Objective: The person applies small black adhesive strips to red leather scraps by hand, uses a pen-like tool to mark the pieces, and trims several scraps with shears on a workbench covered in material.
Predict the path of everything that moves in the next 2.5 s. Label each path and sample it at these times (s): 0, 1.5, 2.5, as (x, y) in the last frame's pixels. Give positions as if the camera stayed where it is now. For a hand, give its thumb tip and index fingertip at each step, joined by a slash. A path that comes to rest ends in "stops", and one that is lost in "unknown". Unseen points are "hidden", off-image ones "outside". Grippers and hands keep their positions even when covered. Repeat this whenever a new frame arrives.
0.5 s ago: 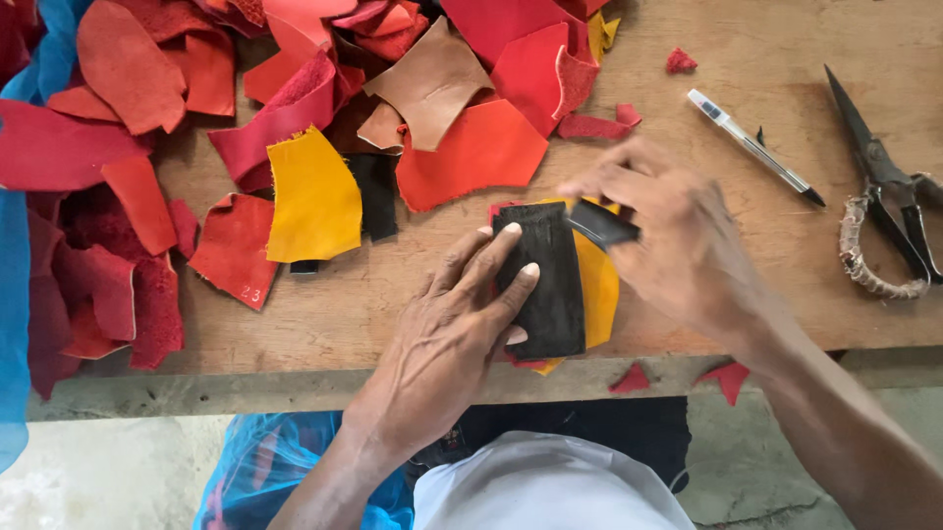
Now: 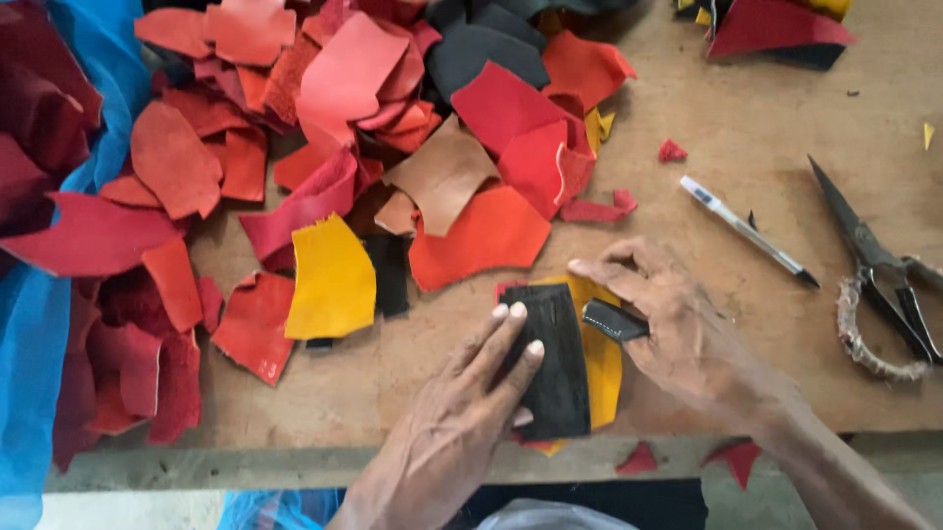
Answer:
small black leather strip with stitching: (614, 319) (608, 385) (601, 398)
left hand: (521, 416)/(535, 350) (526, 429)/(566, 345) (536, 427)/(568, 350)
right hand: (609, 322)/(577, 266) (610, 382)/(570, 288) (615, 399)/(571, 293)

